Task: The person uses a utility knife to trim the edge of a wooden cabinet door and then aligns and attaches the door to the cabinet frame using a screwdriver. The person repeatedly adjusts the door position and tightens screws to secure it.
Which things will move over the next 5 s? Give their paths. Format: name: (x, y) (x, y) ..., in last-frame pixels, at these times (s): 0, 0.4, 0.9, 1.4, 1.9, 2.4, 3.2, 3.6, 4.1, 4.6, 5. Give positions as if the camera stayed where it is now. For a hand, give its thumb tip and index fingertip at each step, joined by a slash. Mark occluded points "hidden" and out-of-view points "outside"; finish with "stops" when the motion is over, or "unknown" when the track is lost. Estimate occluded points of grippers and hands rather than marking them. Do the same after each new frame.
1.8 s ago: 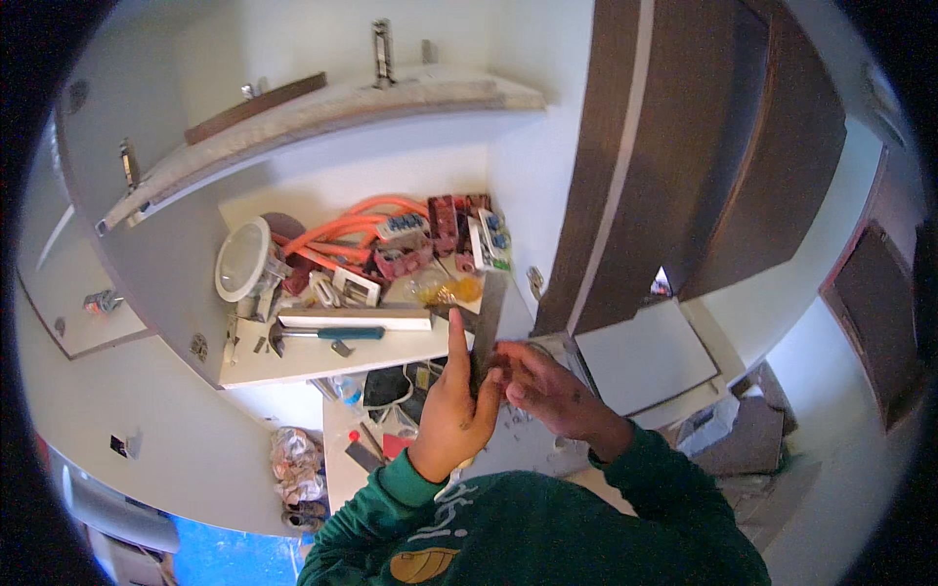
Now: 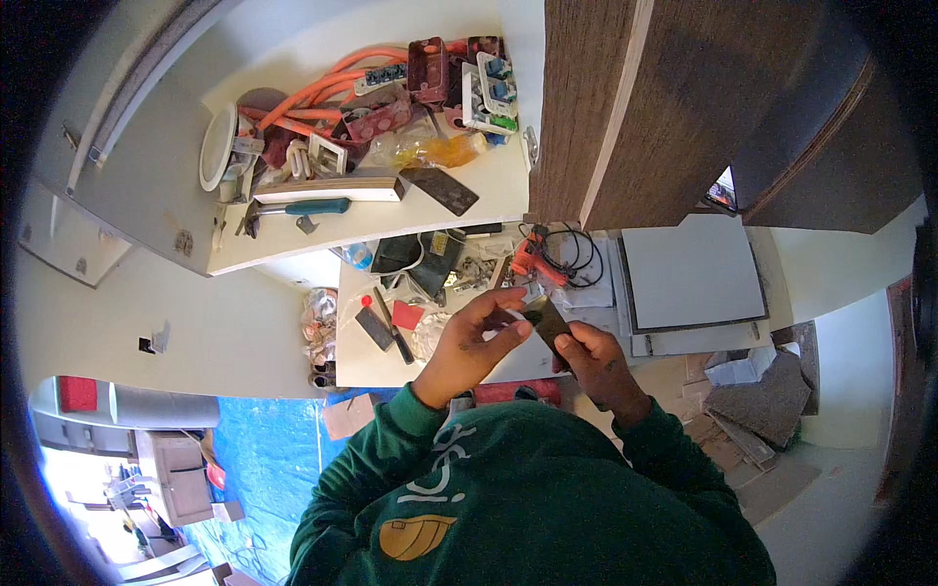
wooden-handled chisel: (557, 337) (554, 336) (549, 335) (549, 360) (542, 361) (531, 356) (534, 310) (450, 251) (414, 278) (323, 227) (317, 216)
small gray scrap piece: (305, 224) (305, 224) (305, 224) (305, 224) (305, 224) (305, 224) hidden hidden hidden (239, 220) (241, 221)
left hand: (521, 331)/(518, 300) (526, 306)/(533, 307) (511, 317)/(511, 279) (504, 320)/(512, 314) (493, 324)/(497, 312) (481, 316)/(478, 315) (316, 234)/(307, 222) (304, 227)/(300, 222) (235, 217)/(232, 219) (245, 212)/(241, 212) (258, 227)/(245, 214)
right hand: (560, 338)/(562, 356) (557, 337)/(561, 354) (556, 338)/(560, 356) (541, 373)/(542, 368) (539, 383)/(544, 379) (536, 374)/(538, 370) (529, 346)/(536, 316) (451, 290)/(455, 252) (412, 314)/(425, 275) (334, 242)/(338, 219) (328, 230)/(335, 215)

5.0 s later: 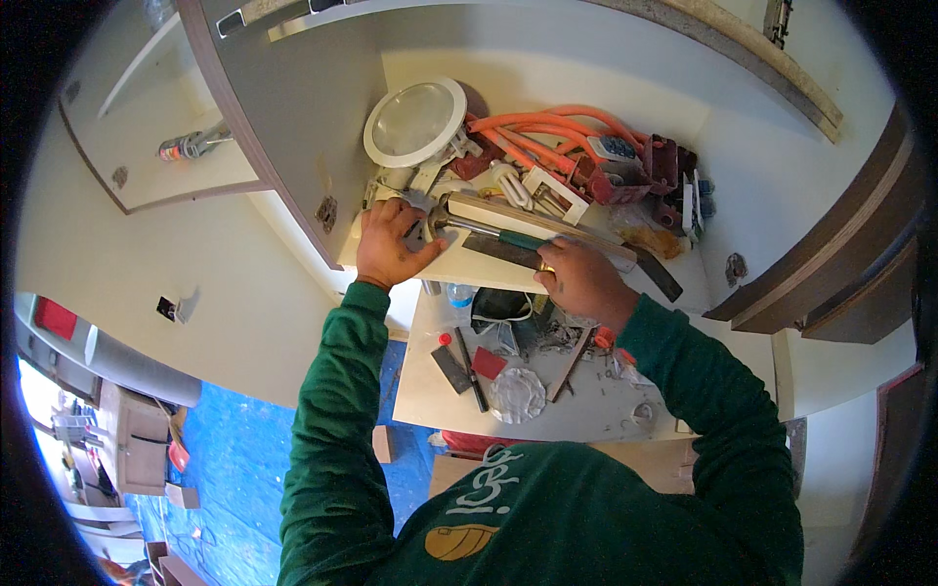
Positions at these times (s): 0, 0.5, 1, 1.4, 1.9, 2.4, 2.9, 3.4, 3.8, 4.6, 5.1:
wooden-handled chisel: (528, 259) (523, 252) (489, 246) (488, 243) (506, 248) (502, 242) (515, 251) (516, 250) (514, 250) hidden hidden
left hand: (437, 241)/(420, 219) (439, 238)/(418, 213) (415, 214)/(402, 202) (397, 205)/(395, 203) (421, 228)/(412, 205) (411, 219)/(402, 202) (406, 218)/(396, 203) (407, 221)/(396, 207) (406, 221)/(395, 208) (400, 218)/(392, 207) (396, 215)/(391, 205)
right hand: (540, 278)/(550, 266) (536, 272)/(547, 262) (506, 269)/(514, 260) (503, 265)/(509, 249) (526, 271)/(529, 259) (524, 267)/(524, 255) (539, 284)/(545, 251) (550, 288)/(557, 261) (544, 283)/(553, 262) unknown

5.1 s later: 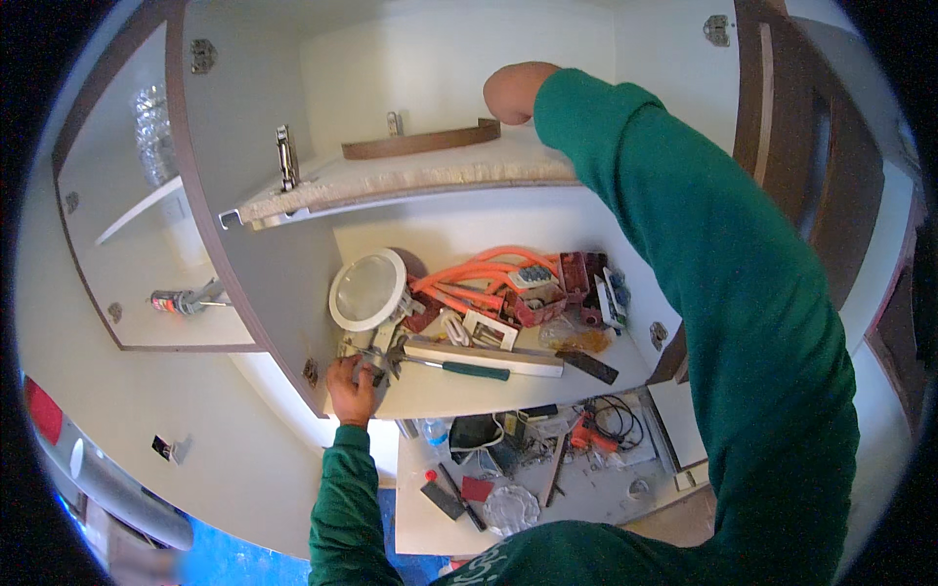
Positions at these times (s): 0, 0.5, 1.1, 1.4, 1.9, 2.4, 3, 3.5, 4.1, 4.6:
flat rectangular steel blade: (589, 365) (589, 365) (585, 365) (583, 364) (575, 367) (581, 369) (673, 367) (731, 303) (747, 247) (713, 24)
left hand: (366, 368)/(360, 360) (359, 365)/(357, 359) (352, 370)/(352, 364) (352, 361)/(351, 367) (354, 361)/(352, 371) (354, 362)/(351, 370) (342, 360)/(339, 367) (545, 380)/(547, 377) (772, 258)/(756, 208) (742, 47)/(718, 30)
right hand: (527, 109)/(524, 111) (520, 119)/(520, 116) (552, 319)/(573, 305) (584, 396)/(594, 385) (589, 382)/(594, 369) (589, 383)/(594, 384) (680, 377)/(666, 381) (741, 324)/(735, 329) (742, 292)/(766, 240) (775, 83)/(787, 66)

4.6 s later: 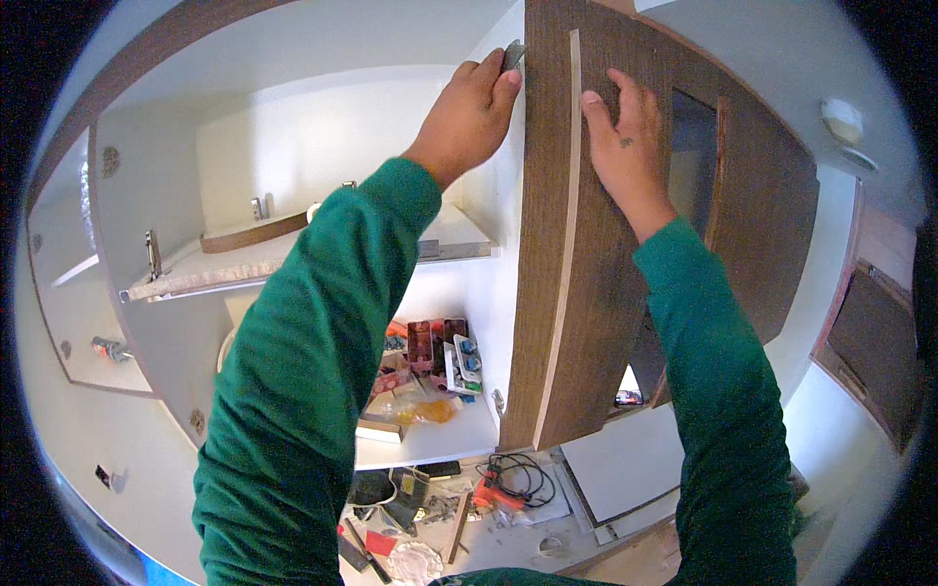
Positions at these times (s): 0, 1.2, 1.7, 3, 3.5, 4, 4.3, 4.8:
flat rectangular steel blade: (511, 57) (523, 50) (519, 51) (522, 48) stops
left hand: (515, 73)/(504, 62) (520, 58)/(512, 47) (516, 59)/(513, 52) (526, 58)/(516, 49) stops
right hand: (583, 100)/(608, 74) (555, 118)/(592, 79) stops

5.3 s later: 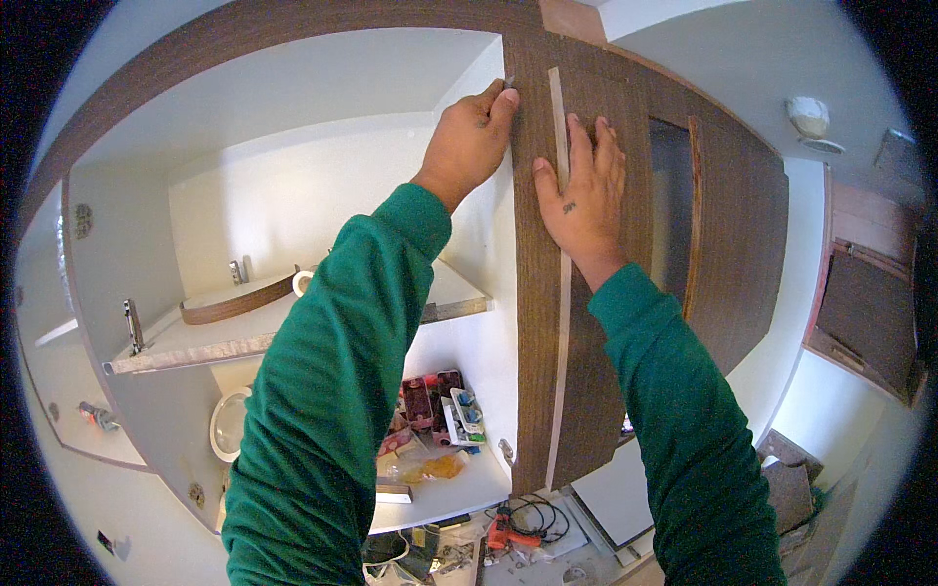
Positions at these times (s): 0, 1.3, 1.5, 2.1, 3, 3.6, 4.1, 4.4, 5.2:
left hand: (512, 93)/(498, 88) (511, 94)/(502, 90) (511, 82)/(501, 80) (506, 87)/(495, 83) (510, 88)/(501, 84) (509, 78)/(500, 80) stops

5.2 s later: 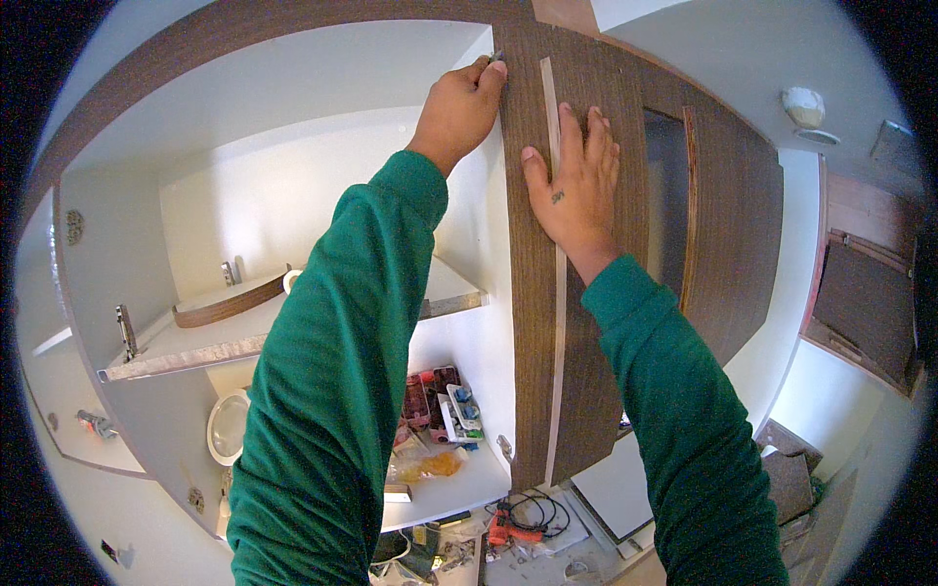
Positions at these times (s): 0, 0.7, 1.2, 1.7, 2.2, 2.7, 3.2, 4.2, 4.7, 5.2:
flat rectangular steel blade: (495, 59) (495, 55) (501, 54) (488, 43) (493, 55) (496, 47) (495, 57) (494, 46) (489, 50) (487, 29)
left hand: (500, 66)/(491, 66) (496, 63)/(494, 70) (499, 61)/(497, 67) (490, 48)/(491, 59) (497, 61)/(490, 66) (496, 54)/(492, 63) (496, 63)/(490, 67) (491, 51)/(490, 65) (491, 54)/(488, 65) (489, 34)/(481, 59)

